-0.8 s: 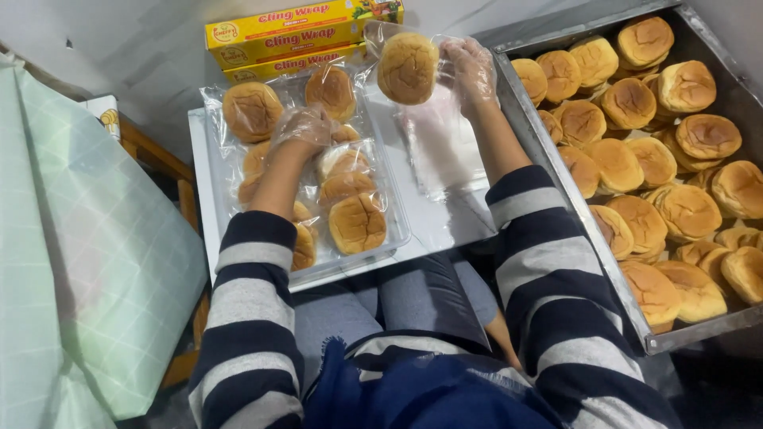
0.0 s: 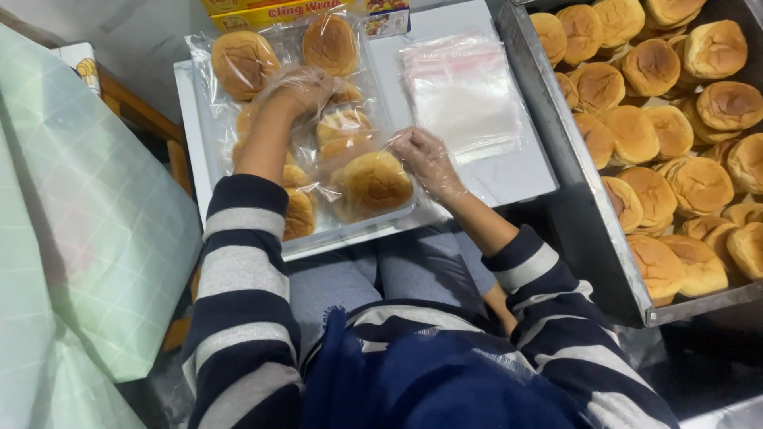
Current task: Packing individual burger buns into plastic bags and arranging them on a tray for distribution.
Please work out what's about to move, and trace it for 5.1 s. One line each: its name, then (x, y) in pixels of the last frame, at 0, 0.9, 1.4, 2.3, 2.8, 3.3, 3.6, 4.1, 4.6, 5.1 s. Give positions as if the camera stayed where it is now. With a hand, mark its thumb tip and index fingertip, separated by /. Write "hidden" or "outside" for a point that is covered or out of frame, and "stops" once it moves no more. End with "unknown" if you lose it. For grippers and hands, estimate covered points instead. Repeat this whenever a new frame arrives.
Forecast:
burger bun in clear plastic bag: (374, 182) (401, 145) (399, 161) outside outside (323, 18) (324, 19) (316, 12) outside outside
burger bun in clear plastic bag: (330, 45) (333, 46) (334, 46) (340, 39) (329, 63) (328, 55) (329, 50) (313, 48) (325, 61) (325, 61)
left hand: (330, 75)/(328, 89) (307, 36)/(277, 23) (291, 26)/(292, 8) (324, 26)/(317, 18) (327, 76)/(336, 56) (302, 51)/(303, 40) (297, 36)/(305, 42) (296, 33)/(297, 44) (290, 38)/(290, 35) (352, 63)/(320, 49)
right hand: (395, 142)/(397, 148) (429, 110)/(429, 114) (427, 125)/(418, 123) outside outside outside outside (315, 64)/(299, 5) (353, 10)/outside outside

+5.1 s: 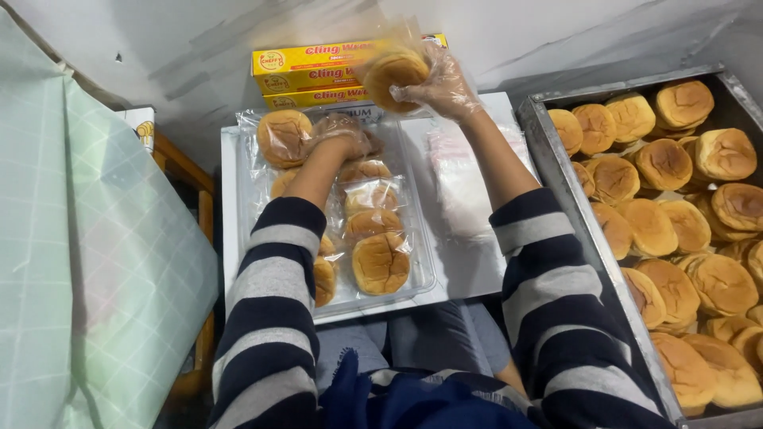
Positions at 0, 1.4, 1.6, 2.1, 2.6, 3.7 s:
burger bun in clear plastic bag: (395, 80) (357, 111) (361, 105) (358, 104) (360, 109) (359, 102)
left hand: (386, 147)/(358, 131) (335, 158)/(343, 136) (324, 136)/(334, 133) (326, 126)/(321, 108) (350, 171)/(349, 172) (321, 108)/(330, 117)
right hand: (394, 98)/(403, 57) (371, 128)/(364, 82) (389, 101)/(386, 81) (397, 99)/(401, 105) (384, 187)/(391, 179) (390, 99)/(392, 101)

